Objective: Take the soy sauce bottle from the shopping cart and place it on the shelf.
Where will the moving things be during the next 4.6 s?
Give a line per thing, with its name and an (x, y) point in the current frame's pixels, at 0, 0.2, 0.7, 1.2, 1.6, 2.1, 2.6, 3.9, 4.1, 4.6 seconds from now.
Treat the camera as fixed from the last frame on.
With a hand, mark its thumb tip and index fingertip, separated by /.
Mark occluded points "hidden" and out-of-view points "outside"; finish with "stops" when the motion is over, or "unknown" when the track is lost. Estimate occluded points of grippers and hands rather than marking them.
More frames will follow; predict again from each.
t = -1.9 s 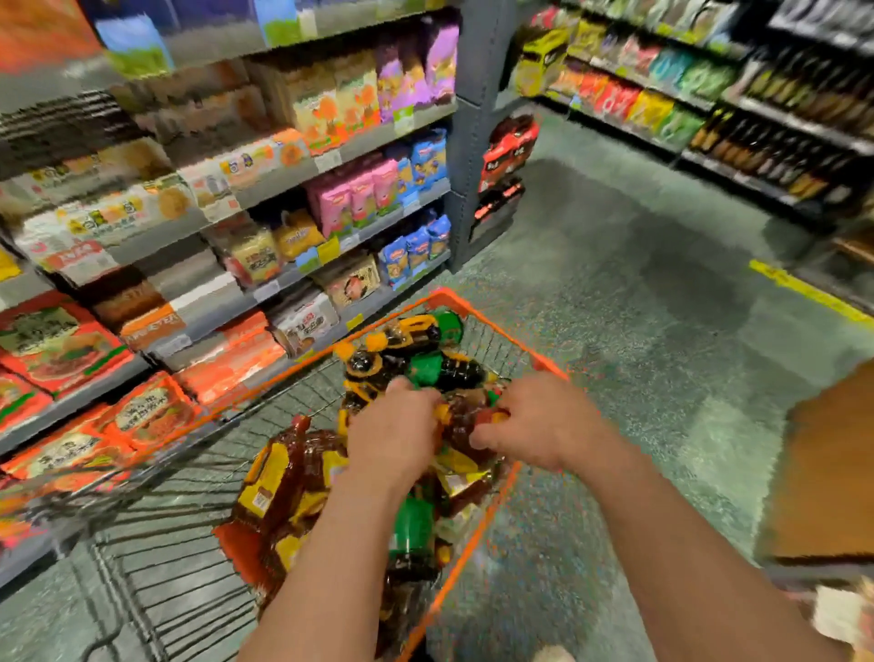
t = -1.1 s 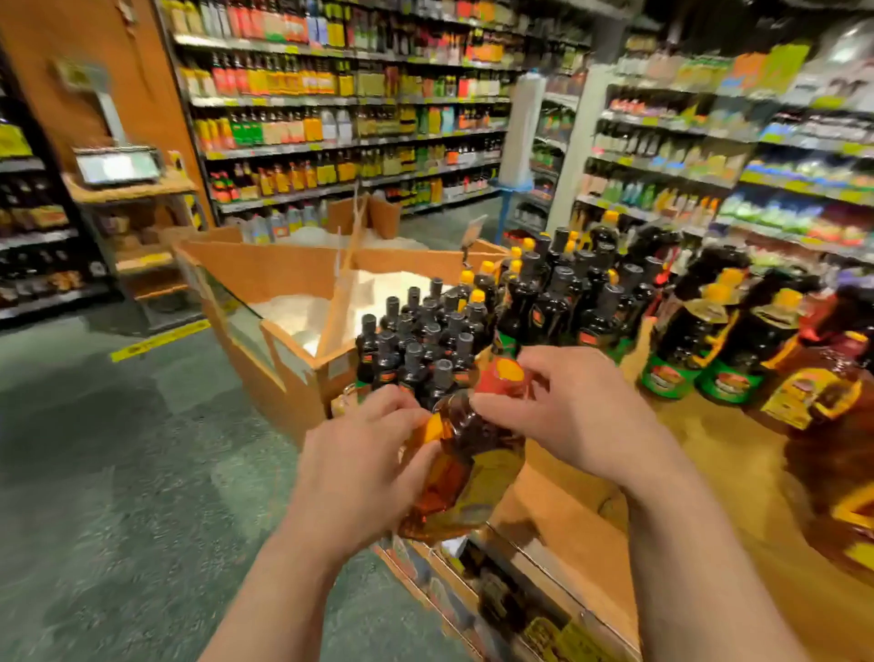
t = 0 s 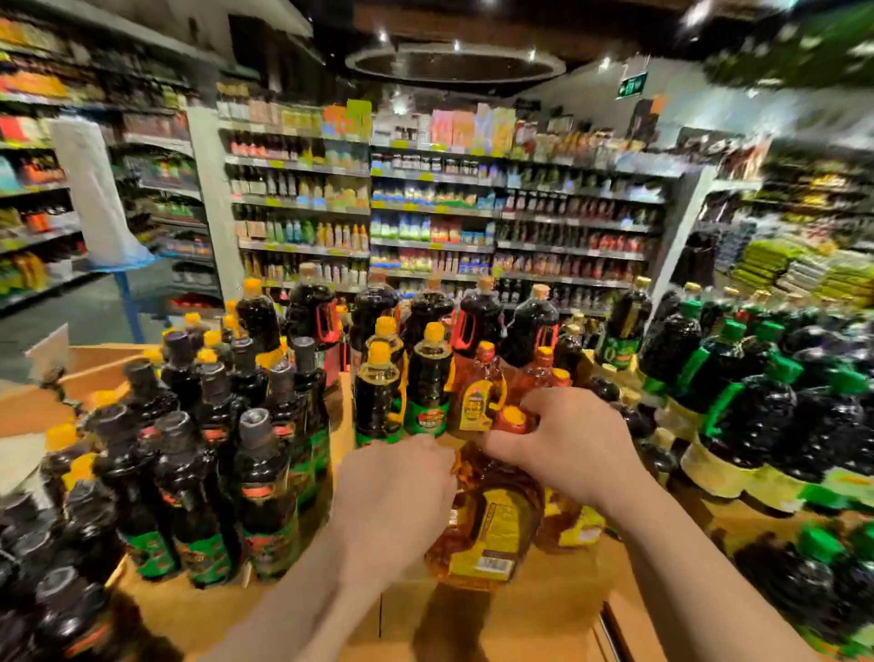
amber cooking wine jug with red cap and yellow label: (489, 512) (495, 439) (475, 423) (480, 426) (483, 406) stops
left hand: (456, 461)/(443, 457) (466, 418)/(460, 418) (447, 397)/(448, 409) (468, 404)/(459, 413) (464, 450)/(452, 445) outside unknown
right hand: (482, 429)/(541, 436) (497, 381)/(539, 377) (480, 369)/(514, 363) (485, 373)/(514, 368) (481, 424)/(495, 431) outside unknown

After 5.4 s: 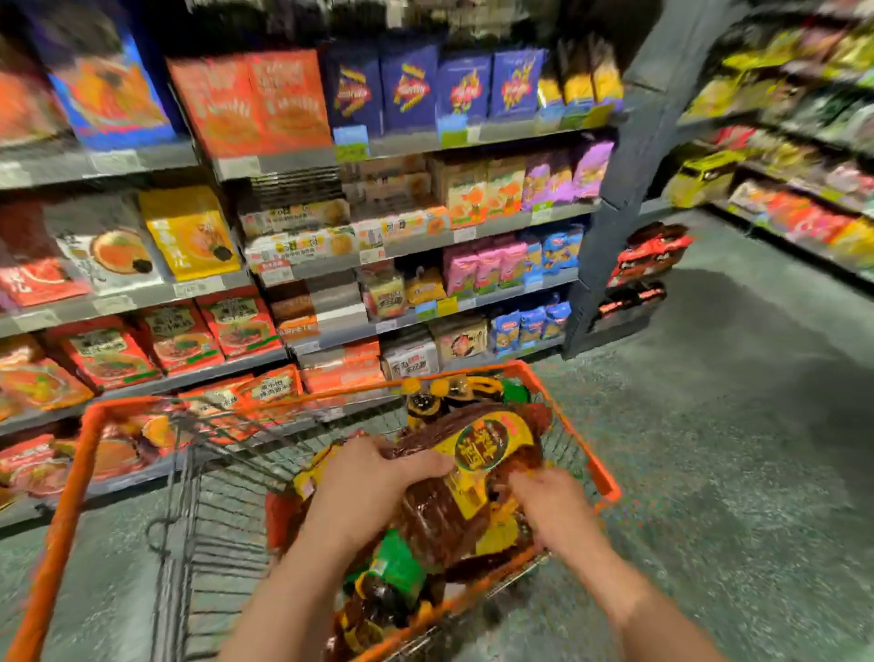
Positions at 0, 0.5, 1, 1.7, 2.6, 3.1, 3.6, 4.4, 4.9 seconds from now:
amber cooking wine jug with red cap and yellow label: (464, 478) outside hidden hidden hidden hidden hidden hidden hidden
left hand: (478, 462)/(432, 483) outside unknown
right hand: (519, 472)/(540, 511) outside unknown

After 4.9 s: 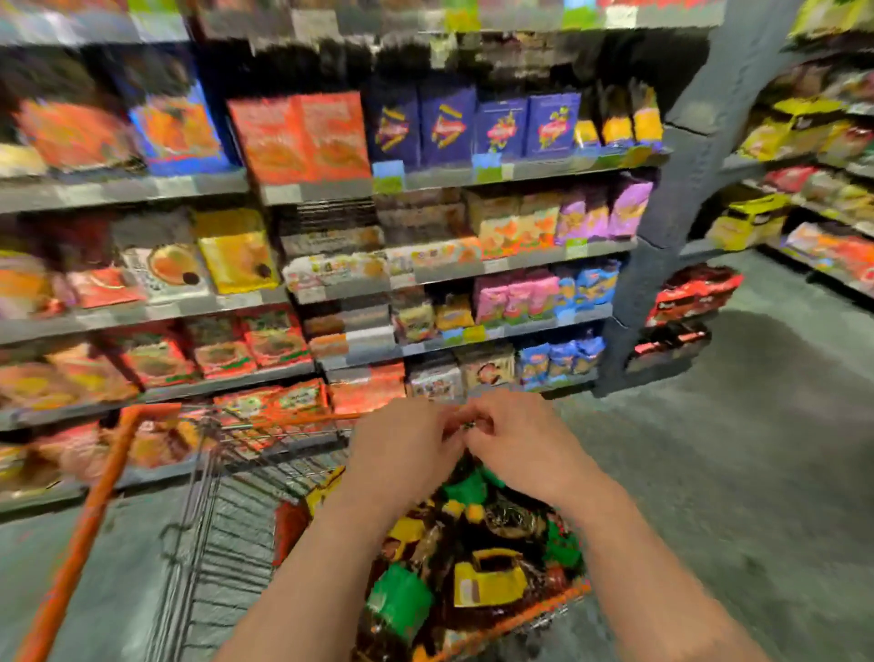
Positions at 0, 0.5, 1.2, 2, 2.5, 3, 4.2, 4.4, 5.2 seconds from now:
amber cooking wine jug with red cap and yellow label: (325, 491) (325, 491) (339, 477) (340, 473) (318, 428) (399, 447) hidden hidden hidden
left hand: (466, 426)/(447, 431) (328, 439)/(317, 459) (339, 489)/(327, 475) (351, 489)/(329, 478) (331, 435)/(316, 430) (395, 433)/(427, 426) unknown
right hand: (469, 426)/(465, 430) (372, 445)/(361, 453) (356, 492)/(350, 498) (371, 483)/(366, 479) (361, 449)/(367, 458) (449, 436)/(448, 435) unknown

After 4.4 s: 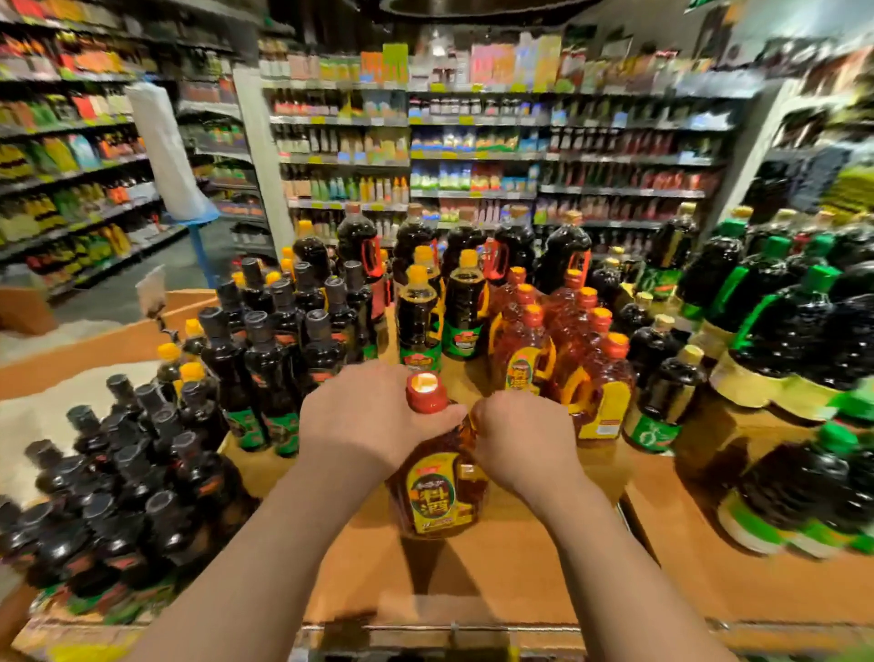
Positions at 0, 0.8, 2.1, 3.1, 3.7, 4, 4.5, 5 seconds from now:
amber cooking wine jug with red cap and yellow label: (437, 471) (534, 385) (530, 392) stops
left hand: (471, 399)/(404, 409) (561, 342)/(535, 348) outside unknown
right hand: (474, 421)/(485, 428) (581, 352)/(570, 357) outside unknown

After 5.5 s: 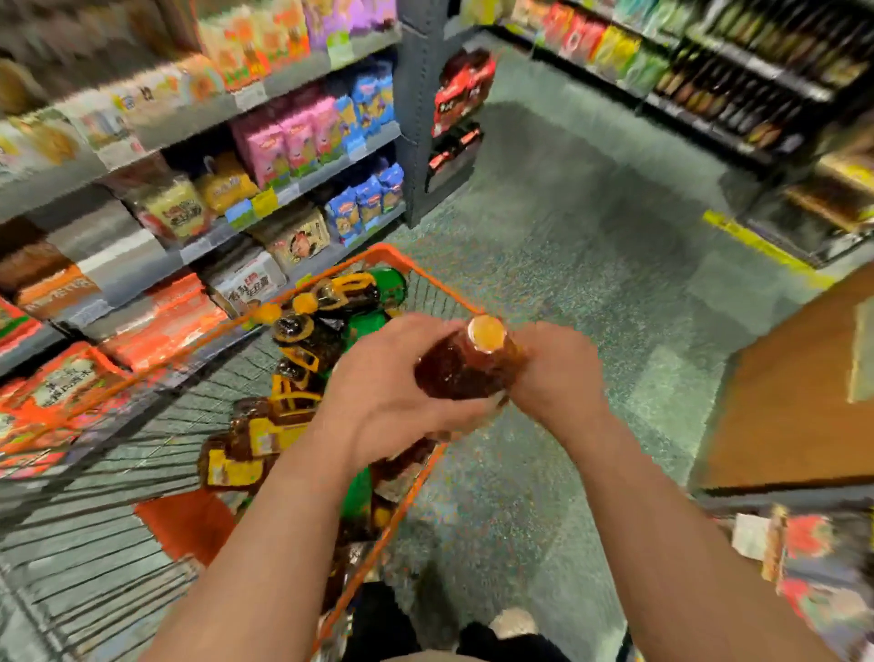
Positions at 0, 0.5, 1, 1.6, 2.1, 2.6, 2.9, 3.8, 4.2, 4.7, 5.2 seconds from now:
amber cooking wine jug with red cap and yellow label: (462, 366) outside outside hidden outside outside outside outside stops
left hand: (513, 401)/(494, 327) outside unknown
right hand: (516, 357)/(530, 359) outside outside unknown

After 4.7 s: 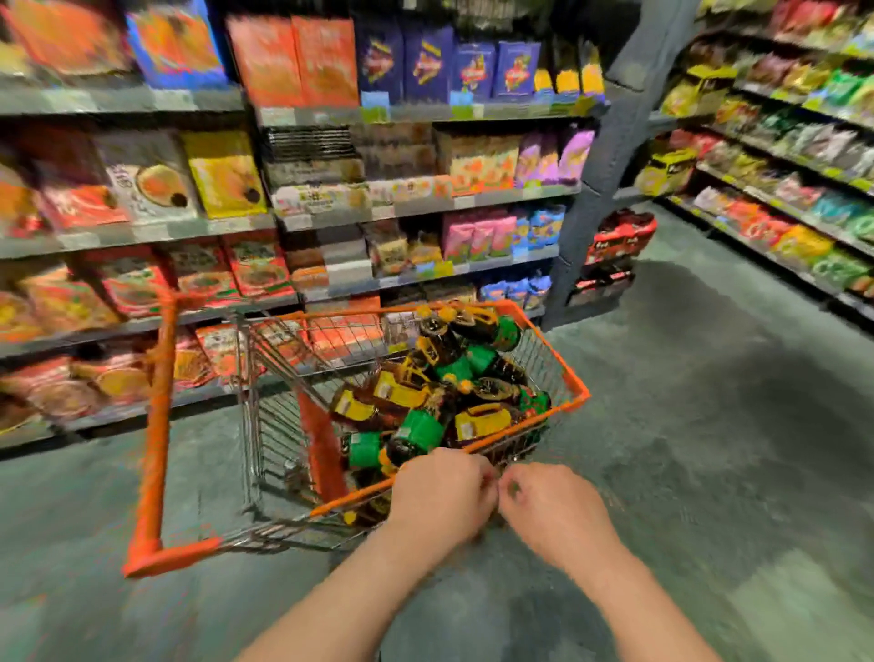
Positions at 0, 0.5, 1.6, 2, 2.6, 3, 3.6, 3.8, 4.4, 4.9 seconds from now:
amber cooking wine jug with red cap and yellow label: (400, 388) (400, 388) (397, 380) (401, 365) (440, 309) (508, 330) outside outside hidden hidden
left hand: (503, 474)/(485, 472) (401, 372)/(397, 378) (404, 376)/(398, 387) (394, 364)/(390, 360) (453, 301)/(435, 315) (535, 331)/(504, 341) outside outside unknown
right hand: (497, 476)/(502, 480) (413, 388)/(416, 401) (416, 372)/(421, 374) (413, 361)/(415, 358) (448, 283)/(454, 288) (507, 308)/(525, 337) outside unknown

